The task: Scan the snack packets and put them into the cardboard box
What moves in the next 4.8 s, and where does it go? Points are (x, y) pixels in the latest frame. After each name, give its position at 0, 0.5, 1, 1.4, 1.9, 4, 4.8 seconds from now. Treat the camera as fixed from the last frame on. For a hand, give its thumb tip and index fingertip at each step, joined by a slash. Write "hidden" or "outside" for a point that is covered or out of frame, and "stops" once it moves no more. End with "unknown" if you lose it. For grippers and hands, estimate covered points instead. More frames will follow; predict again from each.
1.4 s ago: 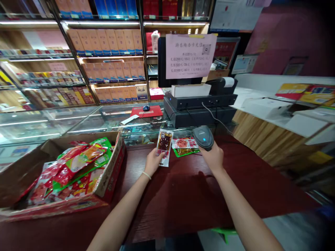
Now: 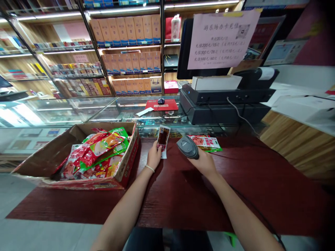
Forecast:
handheld barcode scanner: (188, 147) (175, 135) (147, 139) (179, 136) (227, 137) (189, 152) (171, 136)
white and red snack packet: (163, 140) (133, 116) (99, 138) (92, 143) stops
white and red snack packet: (205, 142) (205, 142) (205, 142) (205, 142) (206, 140) (158, 140) (126, 117)
left hand: (161, 147)/(161, 142) (119, 132)/(124, 120) (106, 149)/(107, 139) (149, 141)/(151, 133) (203, 147)/(204, 140) (162, 144)/(160, 142) (111, 127)/(114, 123)
right hand: (187, 155)/(189, 148) (174, 145)/(176, 141) (148, 149)/(151, 142) (179, 144)/(182, 138) (223, 145)/(227, 141) (190, 160)/(191, 149) (169, 147)/(172, 139)

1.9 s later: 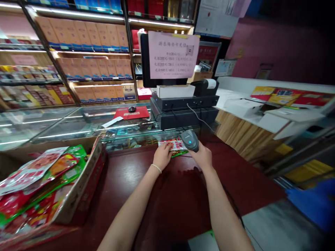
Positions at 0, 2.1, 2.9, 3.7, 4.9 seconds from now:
handheld barcode scanner: (190, 140) (159, 161) (134, 148) (143, 146) (199, 139)
white and red snack packet: (174, 145) (127, 153) (75, 135) (46, 163) (46, 163)
left hand: (172, 153)/(173, 146) (130, 157)/(128, 155) (42, 153)/(50, 145) (88, 159)/(94, 151) (176, 156)/(175, 155)
right hand: (188, 148)/(191, 143) (160, 169)/(161, 157) (133, 161)/(136, 151) (143, 156)/(146, 147) (194, 146)/(199, 143)

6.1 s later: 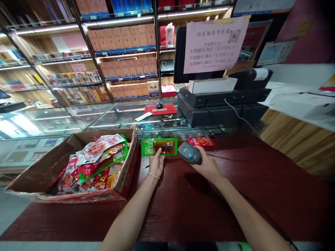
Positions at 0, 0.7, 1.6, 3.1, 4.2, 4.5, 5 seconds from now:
handheld barcode scanner: (189, 153) (190, 153) (161, 144) (227, 140) (185, 152) (184, 154) (188, 149)
green snack packet: (159, 147) (160, 146) (107, 150) (106, 147) stops
red snack packet: (200, 142) (200, 142) (200, 142) (204, 144) (164, 143) stops
left hand: (162, 149)/(159, 153) (162, 149)/(159, 148) (110, 154)/(112, 145) (203, 148)/(201, 149) (160, 150)/(160, 147) stops
right hand: (191, 162)/(193, 148) (192, 162)/(192, 153) (160, 155)/(162, 147) (225, 147)/(228, 142) (185, 161)/(189, 145) (184, 162)/(186, 156) (188, 157)/(190, 151)

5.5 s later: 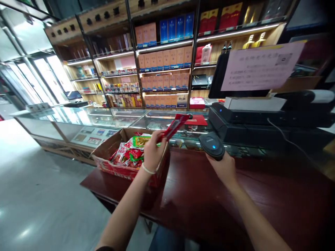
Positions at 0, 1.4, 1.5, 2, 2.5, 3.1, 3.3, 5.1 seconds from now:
handheld barcode scanner: (211, 146) (218, 154) (217, 156) (217, 152) (189, 142) (198, 147) (216, 148) (303, 159)
red snack packet: (174, 128) (143, 140) (143, 140) (143, 140) (146, 137) (163, 135) (187, 142) (239, 163)
left hand: (165, 139)/(164, 132) (189, 153)/(190, 151) (189, 155)/(190, 153) (191, 155)/(194, 153) (145, 142)/(144, 136) (163, 141)/(162, 137) (187, 149)/(186, 146) (226, 164)/(231, 162)
right hand: (207, 154)/(211, 149) (213, 161)/(216, 156) (213, 162)/(216, 158) (212, 160)/(215, 155) (188, 150)/(193, 145) (198, 154)/(203, 147) (215, 155)/(223, 147) (290, 164)/(296, 162)

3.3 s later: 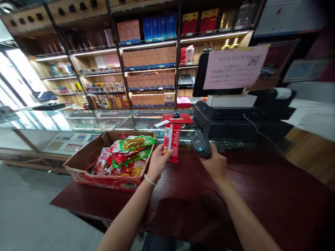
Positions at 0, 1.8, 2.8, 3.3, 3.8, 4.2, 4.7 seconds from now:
handheld barcode scanner: (200, 145) (273, 149) (207, 138) (171, 147) (177, 144) (202, 142) (209, 160)
green snack packet: (136, 143) (136, 143) (136, 143) (141, 142) (140, 130) (170, 138) (181, 146)
red snack packet: (172, 142) (222, 157) (227, 156) stops
left hand: (172, 150)/(171, 146) (211, 159)/(216, 157) (178, 145)/(181, 139) (138, 149)/(137, 140) (133, 137)/(134, 136) (161, 139)/(162, 139) (183, 152)/(179, 153)
right hand: (200, 152)/(207, 144) (263, 154)/(268, 152) (204, 146)/(207, 144) (172, 154)/(173, 147) (178, 153)/(179, 145) (199, 150)/(204, 139) (212, 168)/(213, 156)

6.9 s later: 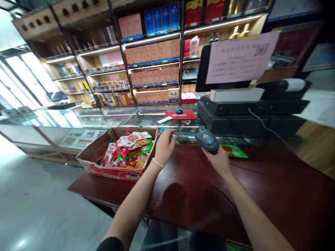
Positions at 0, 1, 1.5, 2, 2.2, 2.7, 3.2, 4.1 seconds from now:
handheld barcode scanner: (207, 141) (175, 138) (205, 140) (203, 153) (201, 156) (224, 144) (281, 145) (208, 134)
white and red snack packet: (133, 139) (138, 132) (170, 124) (173, 145) (172, 145) (182, 140) (231, 158) (234, 161)
left hand: (175, 137)/(177, 132) (133, 137)/(134, 136) (170, 133)/(170, 131) (181, 147)/(179, 146) (181, 148)/(179, 147) (187, 149)/(186, 145) (222, 159)/(223, 157) (154, 135)/(155, 131)
right hand: (203, 148)/(206, 145) (175, 146)/(177, 140) (202, 148)/(207, 139) (204, 161)/(205, 152) (203, 164)/(203, 156) (222, 152)/(228, 148) (269, 149)/(279, 152) (202, 141)/(206, 146)

